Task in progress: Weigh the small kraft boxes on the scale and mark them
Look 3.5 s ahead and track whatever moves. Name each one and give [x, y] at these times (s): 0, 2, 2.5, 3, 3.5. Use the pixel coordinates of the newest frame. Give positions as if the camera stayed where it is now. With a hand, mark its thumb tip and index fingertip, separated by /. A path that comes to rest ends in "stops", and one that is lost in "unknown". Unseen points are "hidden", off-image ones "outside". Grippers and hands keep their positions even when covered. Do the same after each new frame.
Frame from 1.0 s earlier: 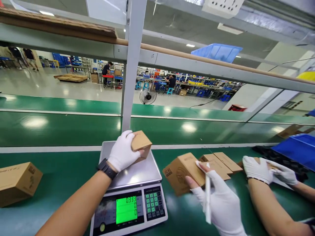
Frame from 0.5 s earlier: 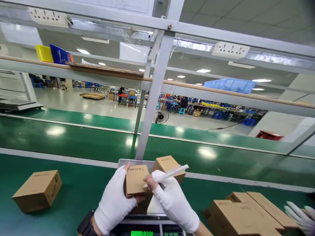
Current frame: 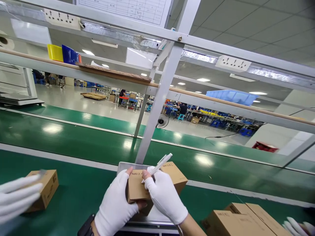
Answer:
small kraft box: [139, 189] hidden [17, 189] stops
small kraft box: [175, 177] [175, 177] [151, 180] [144, 190] [144, 190]
small kraft box: [226, 225] outside [178, 195] [176, 178] [176, 178]
white marker pen: [157, 168] outside [191, 198] [164, 169] [163, 169]
right hand: [144, 169]/[145, 184] outside [185, 193]/[184, 178] [150, 170]/[152, 188] [150, 169]/[151, 186]

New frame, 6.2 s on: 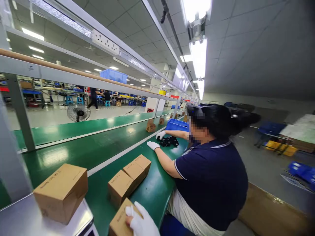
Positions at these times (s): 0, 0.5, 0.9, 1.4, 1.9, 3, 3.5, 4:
small kraft box: [62, 192] [72, 183] outside [37, 232] [49, 224] hidden hidden hidden
small kraft box: [123, 220] [125, 193] [43, 206] [57, 191] [57, 191] [57, 191] [57, 191] [41, 208]
small kraft box: [121, 187] [121, 187] [121, 187] [121, 187] [121, 187] [121, 187] [117, 213] [104, 190]
white marker pen: [132, 215] [143, 209] [69, 204] [13, 204] [16, 202] [106, 201] [123, 221] [117, 187]
right hand: [130, 223]/[129, 203] [126, 204]/[131, 180] [50, 201]/[53, 187] outside outside [92, 195]/[94, 182] [119, 215]/[117, 195] [103, 189]/[109, 167]

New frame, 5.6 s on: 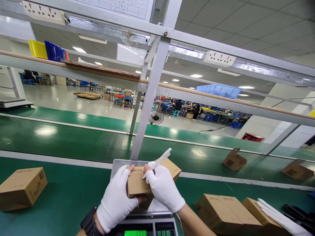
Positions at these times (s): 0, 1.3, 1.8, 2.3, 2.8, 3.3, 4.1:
small kraft box: [139, 184] [58, 188] [51, 181] [43, 174] [43, 174] hidden hidden
small kraft box: [170, 170] [170, 170] [170, 170] [170, 170] [159, 169] [135, 181] [136, 182]
small kraft box: [216, 213] [216, 213] [216, 213] outside [197, 207] [169, 172] [169, 172]
white marker pen: [158, 163] hidden outside outside outside [162, 172] [151, 160]
left hand: [141, 196]/[134, 167] [57, 200]/[50, 190] unknown

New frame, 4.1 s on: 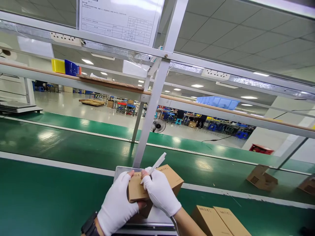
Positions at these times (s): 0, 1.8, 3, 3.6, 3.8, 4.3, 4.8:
small kraft box: [138, 190] [21, 197] [21, 197] [21, 197] [21, 197] [21, 197] hidden
small kraft box: [171, 178] [171, 178] [137, 190] stops
small kraft box: [209, 222] [201, 235] [168, 178] stops
white marker pen: [154, 167] outside [155, 167] [155, 168] [155, 167] [157, 168] [157, 169]
left hand: [140, 203]/[136, 173] [127, 170]/[124, 163] [138, 201]/[133, 172] stops
right hand: [142, 169]/[141, 182] outside/[206, 227] [143, 169]/[143, 185] [144, 169]/[143, 183] stops

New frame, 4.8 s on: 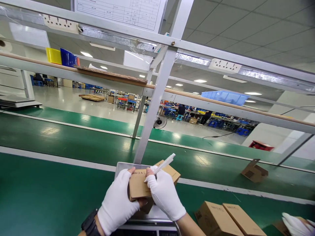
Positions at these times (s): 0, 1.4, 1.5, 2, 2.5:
small kraft box: [140, 187] [23, 186] stops
small kraft box: [170, 174] [170, 174] [170, 174] [156, 179] [144, 191]
small kraft box: [217, 220] [203, 223] [200, 225] [194, 201] [168, 175]
white marker pen: [160, 167] outside outside [220, 225] [172, 180]
right hand: [148, 166]/[146, 179] [206, 225]/[209, 214] [205, 231]/[209, 218] [200, 205]/[204, 191] [150, 176]/[148, 188]

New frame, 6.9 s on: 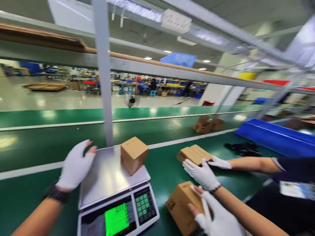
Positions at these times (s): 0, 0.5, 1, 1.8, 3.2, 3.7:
small kraft box: [134, 155] [114, 161] [108, 169] [108, 169] [3, 208] hidden
small kraft box: [185, 205] [141, 162] [124, 153] stops
white marker pen: [206, 210] [150, 166] [118, 145] [116, 145] hidden hidden
left hand: [104, 147]/[98, 140] [116, 166]/[109, 145] [108, 180]/[98, 154] [108, 180]/[100, 155] [1, 215]/outside [34, 192]/[36, 190]
right hand: [190, 203]/[192, 188] [143, 160]/[144, 146] [104, 154]/[108, 162] [104, 151]/[107, 161] unknown

